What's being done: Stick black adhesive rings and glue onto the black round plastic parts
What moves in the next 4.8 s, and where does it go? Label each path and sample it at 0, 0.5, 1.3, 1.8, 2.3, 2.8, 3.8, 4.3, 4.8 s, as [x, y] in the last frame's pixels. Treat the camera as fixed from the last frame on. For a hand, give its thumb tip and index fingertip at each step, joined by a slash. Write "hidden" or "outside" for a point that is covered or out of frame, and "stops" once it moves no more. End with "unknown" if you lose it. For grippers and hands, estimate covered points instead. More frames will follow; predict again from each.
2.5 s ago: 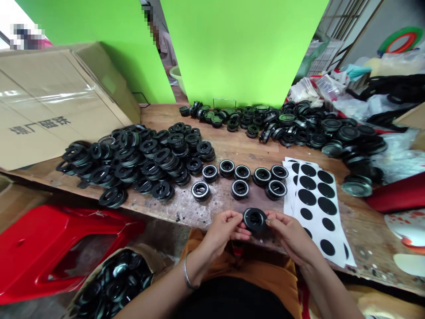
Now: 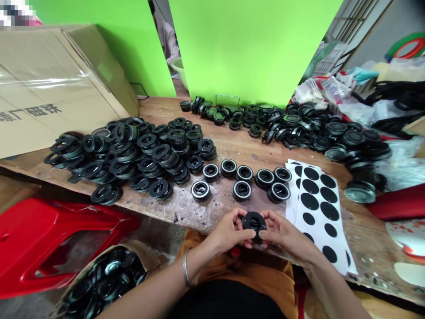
black round plastic part: [253, 227] [252, 233] [252, 239] [240, 210] [203, 151] hidden hidden hidden hidden
black adhesive ring: [253, 224] [252, 231] [252, 235] [238, 207] [203, 148] hidden hidden hidden hidden
black round plastic part: [201, 191] [201, 191] [201, 191] [201, 191] [201, 191] [201, 191] [200, 190] [231, 203] [239, 206]
black round plastic part: [211, 173] [211, 173] [211, 173] [211, 173] [211, 173] [211, 173] [211, 173] [229, 183] [233, 183]
left hand: [259, 234]/[248, 218] [247, 225]/[240, 220] [260, 258]/[261, 231] [239, 198]/[242, 193] [208, 141]/[205, 137] [183, 103]/[181, 107] [200, 180]/[200, 169] [229, 187]/[223, 176] [236, 161]/[234, 155]
right hand: [260, 234]/[259, 222] [264, 232]/[261, 222] [255, 250]/[261, 249] [277, 224]/[272, 228] [264, 230]/[261, 232] [261, 228]/[258, 232] [262, 229]/[259, 232] [262, 227]/[258, 231] [317, 227]/[312, 225]

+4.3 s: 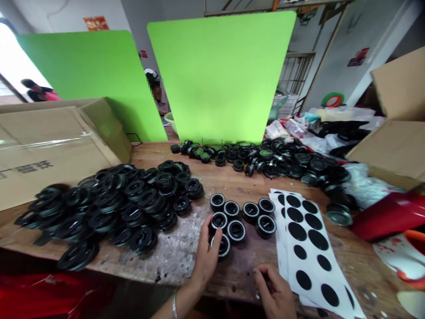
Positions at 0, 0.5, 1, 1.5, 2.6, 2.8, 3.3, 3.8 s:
left hand: [217, 228]/[212, 215] [222, 198]/[221, 192] [229, 233]/[230, 218] [281, 274]/[283, 272] [296, 252]/[294, 257] [296, 250]/[296, 260] [293, 246]/[288, 240] [306, 248]/[298, 239]
right hand: [255, 272]/[254, 279] [308, 263]/[305, 262] [314, 274]/[315, 251] [332, 303]/[316, 267] [347, 305]/[332, 291] [342, 303]/[333, 286] [342, 316]/[315, 273] [347, 297]/[332, 289]

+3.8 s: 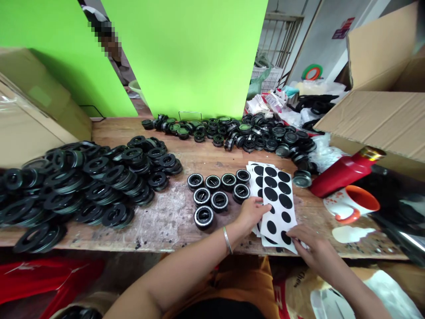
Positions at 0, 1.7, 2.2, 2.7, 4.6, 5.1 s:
white sheet of black stickers: [277, 206] [274, 216] [277, 217] hidden [271, 216] [269, 216]
black adhesive ring: [270, 194] [264, 207] hidden hidden [249, 227] [252, 238]
black adhesive ring: [286, 201] [286, 201] [286, 201] [286, 201] [279, 212] [274, 209]
left hand: [271, 208]/[266, 203] [263, 216]/[262, 218] [263, 217]/[262, 217] unknown
right hand: [296, 239]/[287, 236] [266, 204]/[271, 214] unknown

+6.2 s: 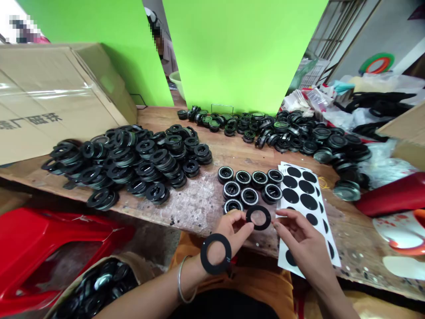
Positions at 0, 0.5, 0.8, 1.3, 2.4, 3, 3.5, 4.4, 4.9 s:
black round plastic part: [233, 208] [234, 210] [236, 212] [242, 223] [243, 223] [243, 223] [243, 224] [242, 229] [200, 152]
black adhesive ring: [216, 253] [199, 265] [202, 227] [198, 233] [199, 232] [202, 234] [204, 234] [209, 231] [166, 157]
black adhesive ring: [258, 217] [257, 220] [251, 216] [244, 223] [240, 221] [240, 221] [240, 222] [239, 225] [196, 149]
left hand: [255, 225]/[254, 227] [231, 222]/[229, 206] [234, 211]/[228, 207] [234, 219]/[235, 219] [234, 218]/[234, 218] [234, 218]/[233, 217] [235, 218]/[234, 217] [244, 219]/[234, 219] [198, 148]/[193, 147]
right hand: [276, 225]/[277, 214] [265, 223]/[267, 229] [261, 217]/[259, 217] [253, 223]/[251, 220] [248, 221]/[250, 223] [249, 221]/[253, 228] [247, 223]/[254, 230] [242, 218]/[247, 223] [240, 227]/[244, 231]

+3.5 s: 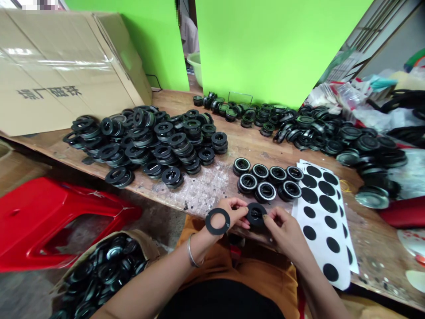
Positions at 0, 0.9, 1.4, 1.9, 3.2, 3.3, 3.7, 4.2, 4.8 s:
black round plastic part: [256, 216] [255, 221] [219, 137] hidden hidden hidden hidden hidden hidden
black round plastic part: [247, 183] [247, 183] [247, 183] [247, 183] [247, 183] [247, 183] [244, 213] [252, 218] [253, 218]
black adhesive ring: [217, 222] [224, 219] [186, 139] [183, 107] [226, 220] [225, 225] [265, 218] [254, 216] [253, 216]
black adhesive ring: [256, 214] [255, 216] [219, 134] hidden hidden hidden hidden hidden hidden
left hand: [251, 209]/[248, 208] [262, 211]/[249, 210] [220, 132]/[215, 131] [195, 112]/[192, 111] [247, 189]/[247, 176] [245, 189]/[246, 176] [254, 228]/[251, 199] [246, 213]/[239, 211] [248, 212]/[240, 216]
right hand: [264, 215]/[270, 223] [259, 211]/[263, 216] [257, 219]/[258, 223] [256, 216]/[258, 221] [239, 225]/[238, 232] [241, 240]/[240, 247] [276, 221]/[275, 229] [266, 217]/[265, 218] [264, 215]/[262, 214]

